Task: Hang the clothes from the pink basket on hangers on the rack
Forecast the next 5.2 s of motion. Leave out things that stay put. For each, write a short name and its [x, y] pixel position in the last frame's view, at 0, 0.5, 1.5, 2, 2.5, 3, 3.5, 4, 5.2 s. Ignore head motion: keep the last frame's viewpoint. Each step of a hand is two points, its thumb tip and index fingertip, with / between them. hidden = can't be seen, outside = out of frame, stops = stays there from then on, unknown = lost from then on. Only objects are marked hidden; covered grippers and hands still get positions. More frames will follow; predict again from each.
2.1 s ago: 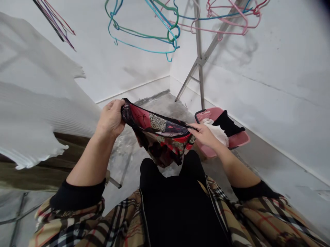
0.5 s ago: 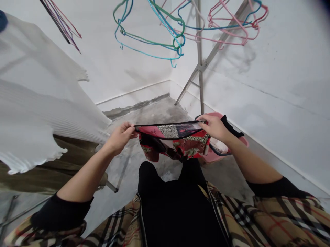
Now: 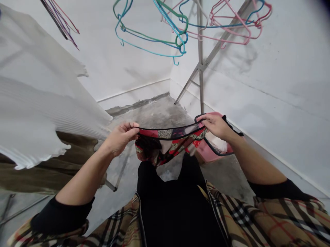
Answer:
red patterned top: [168, 144] [163, 139] [119, 159] [121, 160] [125, 152] [144, 145] [164, 147] [159, 147] [160, 145]
turquoise hanger: [152, 34] [152, 34] [141, 24] outside [176, 126] [181, 145] [175, 132] [179, 126] [153, 127]
left hand: [141, 130]/[138, 128] [128, 120]/[128, 117] [112, 130]/[111, 133] [115, 129]/[111, 134] [117, 122]/[113, 128] [142, 121]/[139, 126] [163, 128]/[167, 125] [159, 124]/[164, 118] [136, 131]/[138, 126]
right hand: [202, 121]/[196, 121] [200, 120]/[195, 120] [175, 53]/[175, 44] [161, 3]/[160, 17] [187, 128]/[188, 123] [187, 141]/[180, 141] [179, 125]/[175, 126] [171, 154]/[169, 150] [196, 129]/[191, 126]

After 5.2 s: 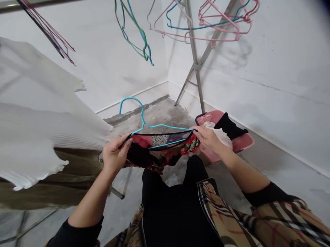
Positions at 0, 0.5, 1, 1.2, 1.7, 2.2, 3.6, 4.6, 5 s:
red patterned top: [157, 152] [162, 153] [163, 153] [163, 153] [164, 152] [176, 148] [141, 139] [77, 101] [77, 101]
turquoise hanger: [150, 134] [148, 134] [149, 135] [149, 133] [156, 135] [180, 122] [125, 85] hidden hidden
left hand: [132, 140]/[134, 135] [133, 140]/[134, 136] [133, 140]/[135, 136] [134, 140]/[135, 136] [139, 140]/[141, 136] [130, 140]/[130, 139] [146, 150]/[148, 145] [160, 147]/[160, 146] [175, 138]/[172, 140]
right hand: [193, 132]/[188, 129] [197, 128]/[189, 130] [195, 124]/[189, 129] [197, 123]/[189, 127] [193, 128]/[185, 129] [211, 119]/[204, 119] [165, 94]/[152, 83] [154, 124]/[147, 117] [215, 136]/[218, 135]

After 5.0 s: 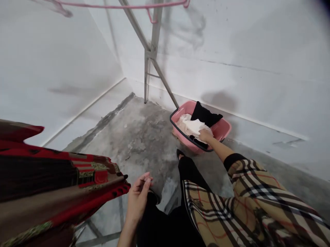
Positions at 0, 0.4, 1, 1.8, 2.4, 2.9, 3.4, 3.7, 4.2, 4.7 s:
white knit top: [196, 128] [195, 127] [189, 145] hidden hidden hidden hidden hidden hidden hidden
left hand: [151, 178]/[149, 174] [158, 161]/[155, 162] [167, 158]/[171, 151] unknown
right hand: [196, 135]/[198, 131] [197, 127]/[199, 126] [172, 174]/[163, 176] outside/[122, 237] outside/[124, 229] [167, 181]/[163, 163] [106, 228]/[119, 196] unknown

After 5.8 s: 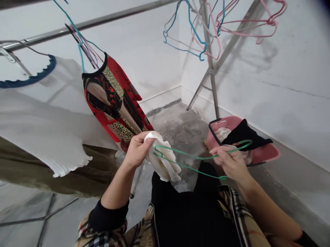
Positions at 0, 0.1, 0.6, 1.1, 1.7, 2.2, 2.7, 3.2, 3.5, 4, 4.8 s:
white knit top: [163, 159] [165, 160] [184, 170] [187, 171] [177, 166] [171, 156] [173, 158] [183, 161] [177, 162] [175, 164] [181, 161]
green hanger: [199, 159] [203, 149] [192, 150] [187, 142] [207, 149] [203, 162] [198, 160] [197, 146] [193, 138] [179, 142] [173, 143]
left hand: [155, 137]/[159, 135] [159, 138]/[161, 137] [188, 151]/[191, 149] [192, 150]/[184, 143] [179, 143]/[179, 147] [171, 141]/[173, 141] [185, 160]/[188, 152] [176, 147]/[180, 145] [168, 144]/[174, 140] [155, 148]/[164, 143] [156, 150]/[160, 147]
right hand: [218, 148]/[211, 151] [229, 144]/[220, 143] [186, 154]/[183, 152] [190, 150]/[185, 150] [217, 147]/[209, 146] [218, 157]/[210, 164] [197, 150]/[192, 157] [211, 147]/[212, 140] [203, 154]/[205, 149] [205, 154]/[203, 151] [217, 151]/[213, 143]

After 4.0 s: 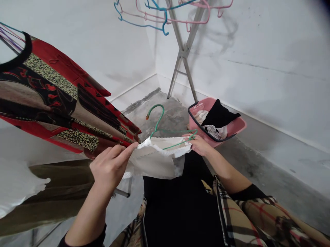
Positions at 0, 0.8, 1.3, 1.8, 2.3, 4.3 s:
white knit top: [160, 156] [162, 154] [176, 149] [174, 142] [95, 82] [20, 81]
green hanger: [157, 136] [150, 139] [165, 131] [164, 119] outside hidden
left hand: [127, 150]/[137, 142] [131, 151]/[136, 146] [124, 147]/[126, 144] [108, 144]/[105, 140] [135, 155]/[136, 149] [182, 134]/[179, 135]
right hand: [184, 141]/[183, 138] [193, 136]/[188, 129] [217, 123]/[213, 126] [228, 109]/[225, 110] outside/[146, 8] [216, 108]/[214, 113]

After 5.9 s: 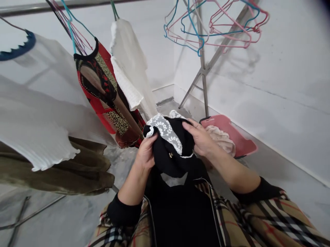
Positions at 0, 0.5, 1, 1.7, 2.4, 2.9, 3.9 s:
black top with white lace collar: [171, 145] [183, 138] [188, 148] [164, 141] [183, 133] [180, 127] [154, 158]
blue hanger: [184, 29] [184, 29] [184, 29] [184, 29] [184, 29] [184, 29] [176, 16]
left hand: [161, 135]/[161, 131] [161, 137]/[152, 124] unknown
right hand: [181, 123]/[178, 121] [185, 114]/[184, 111] [184, 124]/[179, 120] [181, 141]/[176, 129] [198, 89]/[197, 100] [204, 90]/[203, 97] [194, 37]/[196, 40]

